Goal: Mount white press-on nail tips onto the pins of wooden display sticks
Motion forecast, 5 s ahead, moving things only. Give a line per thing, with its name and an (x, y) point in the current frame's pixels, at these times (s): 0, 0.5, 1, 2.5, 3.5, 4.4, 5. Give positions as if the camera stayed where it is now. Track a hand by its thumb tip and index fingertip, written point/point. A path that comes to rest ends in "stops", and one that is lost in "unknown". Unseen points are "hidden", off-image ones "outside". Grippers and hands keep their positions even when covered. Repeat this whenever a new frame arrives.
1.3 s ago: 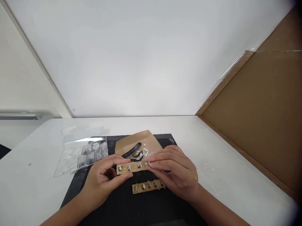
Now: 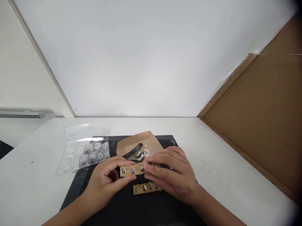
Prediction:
wooden display stick with five pins: (141, 169) (142, 169) (139, 172) (136, 166) (123, 152) stops
clear plastic sheet with white tabs: hidden hidden hidden (181, 177) (173, 167) (177, 170) (182, 162)
left hand: (133, 175)/(133, 164) (133, 175)/(134, 166) (134, 176)/(136, 167) (131, 173)/(128, 165) (123, 159)/(115, 155) (123, 158)/(117, 153) (124, 160)/(117, 153)
right hand: (147, 170)/(146, 167) (144, 175)/(144, 169) (141, 178)/(139, 177) (170, 142)/(168, 147) (179, 174)/(180, 174) (180, 179)/(186, 166) (183, 170)/(190, 169)

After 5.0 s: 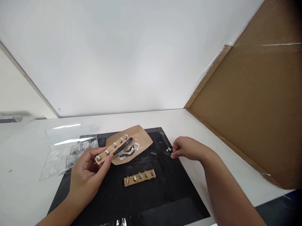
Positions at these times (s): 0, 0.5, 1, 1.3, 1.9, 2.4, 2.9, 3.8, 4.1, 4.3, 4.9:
wooden display stick with five pins: (113, 148) (116, 148) (90, 197) (93, 188) stops
clear plastic sheet with white tabs: (170, 151) (166, 147) (146, 157) (142, 172) (132, 214) (128, 201) (132, 211) outside (175, 190) (189, 170) hidden
small white nail tip: hidden hidden hidden hidden hidden (123, 194) (127, 204) (131, 214) (127, 215) (125, 215) (118, 217)
left hand: (112, 155)/(105, 149) (111, 157)/(106, 152) (89, 210)/(85, 202) (90, 197)/(85, 188) (115, 200)/(121, 194) (119, 201)/(121, 193) (123, 208)/(129, 202) (124, 213)/(133, 215) (109, 220)/(118, 217) (107, 221)/(114, 214) (110, 225)/(117, 221)
right hand: (171, 158)/(177, 156) (163, 149)/(164, 145) (140, 157)/(143, 157) (134, 170)/(140, 169) (119, 221)/(128, 201) (123, 215)/(131, 206) (129, 218)/(133, 216) outside (165, 185)/(165, 183) (181, 164)/(182, 161) outside/(128, 221)

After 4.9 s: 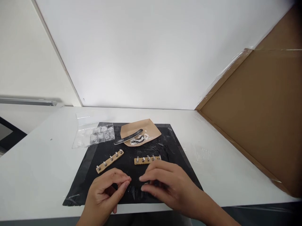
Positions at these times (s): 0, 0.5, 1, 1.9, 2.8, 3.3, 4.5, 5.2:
small white nail tip: (131, 180) (124, 175) (124, 171) (127, 167) (142, 139) (123, 155) (101, 162) (104, 162)
left hand: (125, 183)/(130, 182) (121, 178)/(124, 177) (121, 173)/(123, 172) (122, 175)/(124, 174) (110, 168)/(104, 157) (107, 166)/(105, 159) (105, 164)/(106, 164) (107, 165)/(107, 164)
right hand: (144, 189)/(140, 180) (127, 178)/(123, 176) (129, 171)/(125, 168) (126, 176)/(122, 162) (141, 142)/(141, 130) (124, 158)/(121, 146) (108, 157)/(103, 152) (109, 160)/(105, 157)

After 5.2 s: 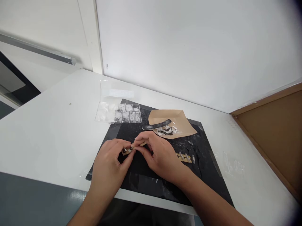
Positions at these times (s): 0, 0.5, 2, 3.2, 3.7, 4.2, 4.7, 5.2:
wooden display stick with five pins: (134, 148) (133, 147) (131, 149) (137, 147) (140, 147) (140, 146) (145, 148) (139, 149)
small white nail tip: (132, 146) (132, 146) hidden hidden hidden hidden hidden (147, 144)
left hand: (133, 149)/(133, 148) (131, 148)/(133, 148) (130, 147)/(133, 147) (129, 151)/(130, 147) (128, 151)/(128, 150) (129, 149)/(127, 152) (137, 155)/(136, 153) (149, 148)/(146, 154)
right hand: (138, 146)/(137, 142) (138, 145)/(137, 142) (137, 145)/(134, 144) (142, 148)/(138, 139) (149, 147)/(146, 136) (150, 148)/(147, 136) (153, 150)/(149, 148) (152, 148)/(150, 149)

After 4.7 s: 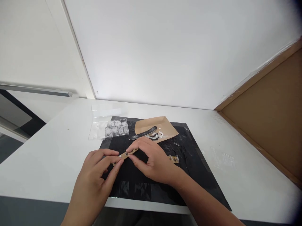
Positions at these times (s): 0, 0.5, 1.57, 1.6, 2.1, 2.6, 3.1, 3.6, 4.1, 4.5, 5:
left hand: (120, 162)/(121, 161) (128, 155)/(129, 161) (127, 154)/(125, 150) (126, 153)/(125, 150) (127, 154)/(126, 152) (127, 154)/(126, 152) (127, 154)/(126, 152) stops
right hand: (131, 155)/(127, 154) (130, 154)/(128, 155) (130, 149)/(130, 154) (129, 149)/(129, 154) (128, 149)/(129, 153) (128, 149)/(129, 154) (128, 149)/(128, 154) (128, 151)/(127, 153) (128, 151)/(130, 154) (129, 146)/(130, 154) (151, 122)/(152, 127)

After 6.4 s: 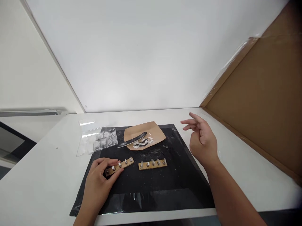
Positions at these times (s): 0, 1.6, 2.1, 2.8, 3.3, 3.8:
clear plastic sheet with white tabs: hidden (193, 186) (184, 224) (171, 199) (168, 194) (174, 193)
left hand: (120, 167)/(117, 162) (119, 171)/(102, 153) (174, 212)/(170, 197) (169, 190)/(166, 190) (168, 191)/(173, 196) (177, 190)/(179, 195)
right hand: (193, 129)/(190, 114) (205, 219)/(197, 204) unknown

